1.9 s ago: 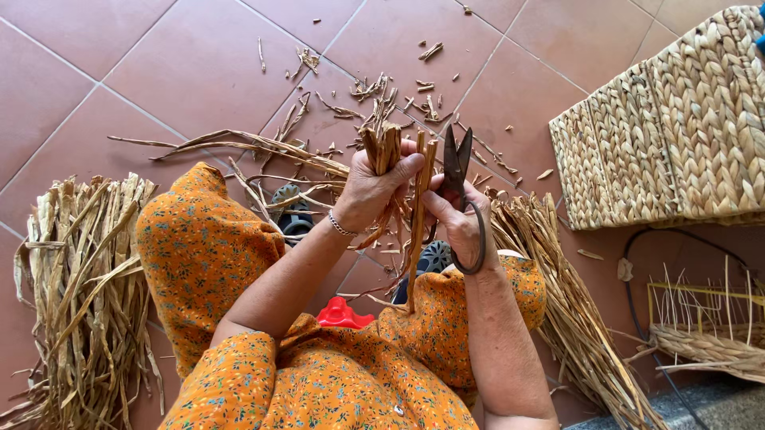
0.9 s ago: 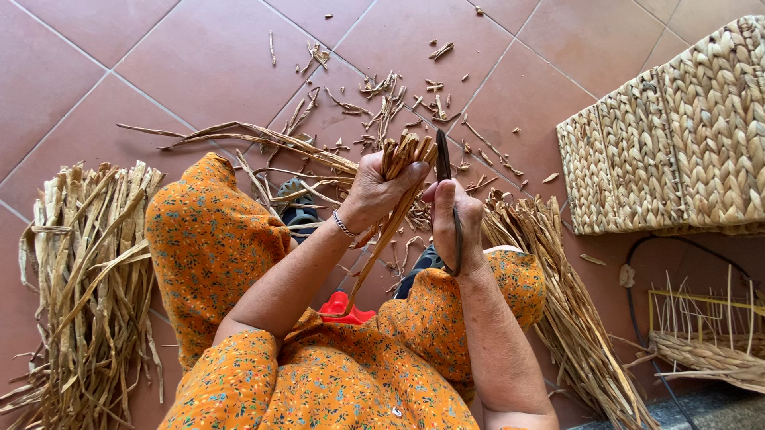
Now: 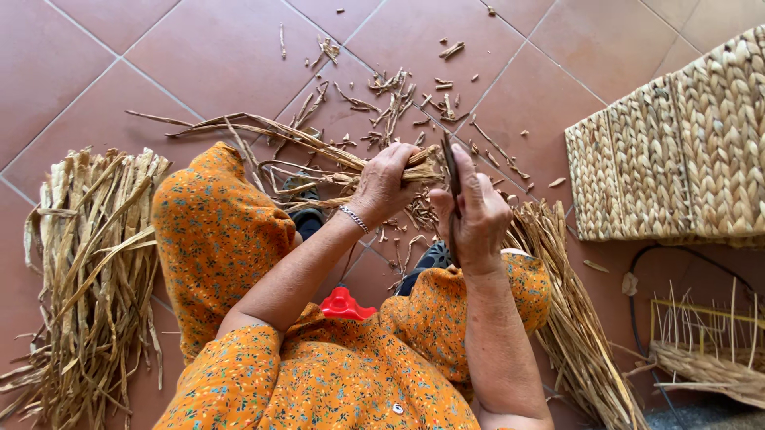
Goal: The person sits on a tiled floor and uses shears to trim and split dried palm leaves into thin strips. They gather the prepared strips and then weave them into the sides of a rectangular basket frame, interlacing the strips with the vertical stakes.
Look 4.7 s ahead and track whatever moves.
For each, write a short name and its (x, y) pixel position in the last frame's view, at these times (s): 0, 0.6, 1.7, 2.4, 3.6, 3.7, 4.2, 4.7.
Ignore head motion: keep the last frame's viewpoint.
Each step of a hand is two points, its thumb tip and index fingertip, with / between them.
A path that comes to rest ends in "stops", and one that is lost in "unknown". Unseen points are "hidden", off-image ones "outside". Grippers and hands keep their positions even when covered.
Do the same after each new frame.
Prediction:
dark metal shears: (453, 191) (466, 140) (456, 139) (412, 166) (362, 210) (357, 218) (369, 205) (416, 153)
bunch of long dried leaves: (400, 174) (399, 115) (413, 112) (339, 104) (293, 85) (289, 81) (296, 58) (341, 103)
left hand: (422, 176)/(418, 155) (438, 106)/(428, 92) (391, 138)/(381, 117) (327, 61)/(337, 71) outside outside/(268, 3) (313, 48)/(313, 42) (359, 123)/(356, 118)
right hand: (425, 188)/(453, 145) (437, 145)/(446, 121) (419, 114)/(426, 90) (403, 185)/(391, 177) (372, 207)/(364, 196) (367, 213)/(361, 204) (367, 227)/(367, 201) (407, 141)/(409, 124)

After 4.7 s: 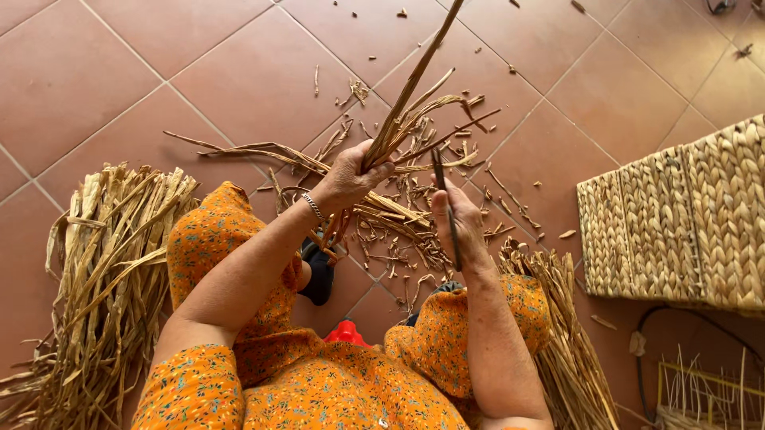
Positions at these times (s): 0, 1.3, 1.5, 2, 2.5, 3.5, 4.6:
dark metal shears: (446, 203) (508, 202) (527, 209) (534, 213) (457, 206) (483, 204) (474, 197)
bunch of long dried leaves: (377, 149) (389, 185) (387, 192) (376, 185) (332, 154) (299, 152) (319, 135)
left hand: (392, 168)/(389, 164) (388, 206)/(389, 196) (382, 207)/(383, 197) (373, 197)/(373, 191) (352, 172)/(363, 160) (317, 167)/(327, 159) (348, 145)/(351, 138)
right hand: (440, 193)/(439, 174) (505, 200)/(497, 177) (521, 198)/(533, 173) (549, 210)/(512, 201) (490, 196)/(442, 191) (517, 190)/(468, 191) (476, 195)/(451, 188)

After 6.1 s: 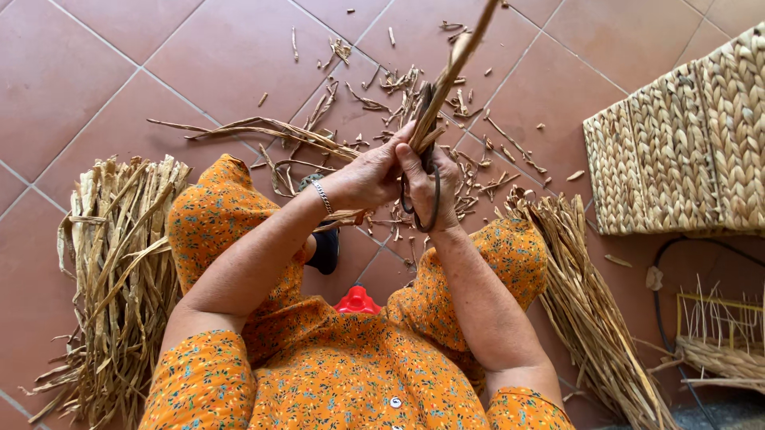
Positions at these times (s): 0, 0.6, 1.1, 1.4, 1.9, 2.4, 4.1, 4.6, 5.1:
dark metal shears: (423, 155) (710, 376) outside outside outside (641, 366) (647, 323) (634, 329) (683, 408)
bunch of long dried leaves: (421, 134) (667, 302) (601, 374) (574, 344) hidden hidden hidden hidden hidden
small bunch of broad dried leaves: (313, 140) (313, 140) (313, 140) (313, 140) (379, 151) (363, 164) (289, 133) (352, 173) (437, 226)
left hand: (408, 186)/(421, 113) (378, 184)/(381, 130) (378, 187)/(380, 156) (369, 193)/(366, 179) (359, 189)/(372, 165) (349, 191)/(349, 180) (284, 163)/(274, 150) unknown
right hand: (403, 146)/(403, 143) outside/(745, 344) (677, 424)/(653, 421) outside/(633, 403) (678, 429)/(644, 420) (662, 361)/(638, 356) (654, 292)/(646, 311) (629, 301)/(628, 323) (680, 388)/(687, 375)

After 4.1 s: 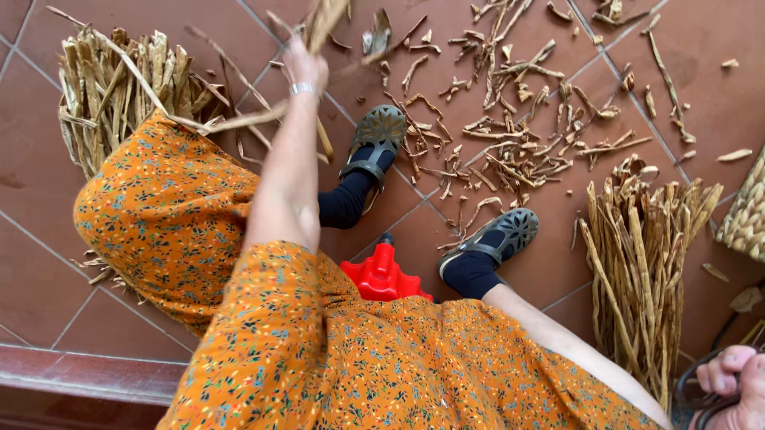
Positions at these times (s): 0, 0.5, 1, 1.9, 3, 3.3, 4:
dark metal shears: (723, 388) outside outside (606, 343) (629, 309) (622, 304) (615, 307)
small bunch of broad dried leaves: (313, 36) (391, 117) (466, 195) (443, 14) (580, 98) (640, 145) hidden
pile of trimmed dried leaves: (639, 275) (639, 275) (639, 275) (639, 275) (658, 318) (656, 315) (664, 306)
dried leaf scraps: (520, 113) (520, 113) (520, 113) (418, 21) (517, 6) (558, 6) (476, 3)
right hand: (761, 364)/(732, 376) (736, 428)/outside outside (581, 340)/(609, 325) (631, 299)/(647, 297) (627, 297)/(640, 294) (618, 298)/(627, 292)

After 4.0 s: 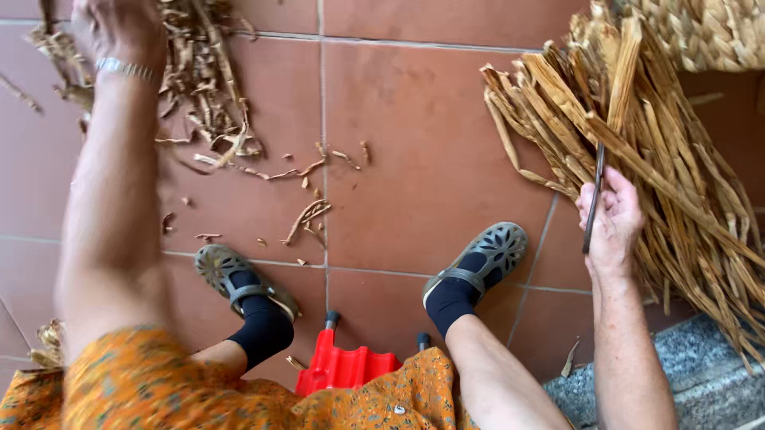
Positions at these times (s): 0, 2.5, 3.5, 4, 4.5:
dark metal shears: (594, 197) (560, 192) (563, 173) (561, 267) (531, 281)
small bunch of broad dried leaves: hidden (156, 78) (183, 76) (240, 137) hidden
pile of trimmed dried leaves: (639, 161) (633, 181) stops
dried leaf scraps: (197, 78) outside outside stops
left hand: (140, 11)/outside (159, 86)/(148, 85) (196, 89)/(157, 75) (247, 127)/(253, 117) unknown
right hand: (584, 188)/(601, 168) (549, 204)/(565, 172) (551, 189)/(563, 153) (551, 273)/(565, 244) (517, 284)/(542, 259)

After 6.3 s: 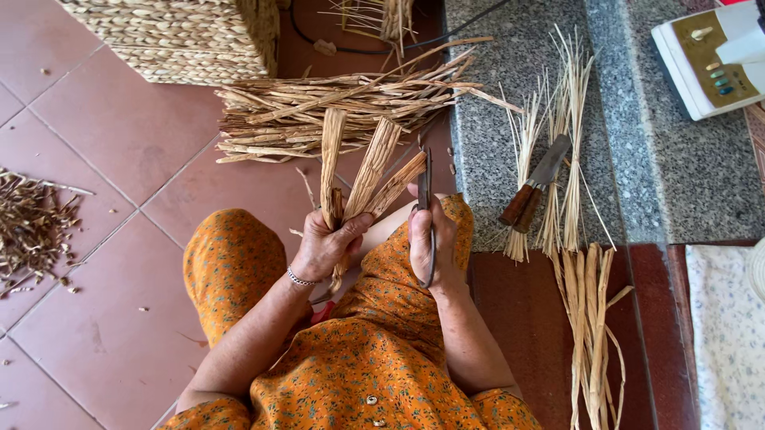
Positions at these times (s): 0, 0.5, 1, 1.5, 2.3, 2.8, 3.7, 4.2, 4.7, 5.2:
dark metal shears: (427, 209) (399, 190) (386, 196) (397, 199) (396, 222) (395, 224) (410, 211) (411, 223) (406, 221) (444, 201)
small bunch of broad dried leaves: (353, 191) (340, 195) (324, 206) (321, 204) (332, 222) (336, 208) (354, 207) stops
left hand: (364, 219)/(360, 227) (343, 223)/(352, 232) (330, 219)/(345, 201) (341, 216)/(342, 208) (351, 236)/(355, 229) (349, 220)/(356, 216) (364, 223)/(370, 220) (355, 227)/(357, 235) (354, 227)/(360, 234) (358, 223)/(360, 223)
right hand: (426, 212)/(411, 191) (374, 189)/(392, 161) (358, 195)/(367, 201) (396, 196)/(376, 180) (388, 215)/(384, 216) (383, 220)/(377, 200) (390, 209)/(389, 201) (407, 211)/(393, 209) (412, 213)/(388, 221) (454, 196)/(419, 197)

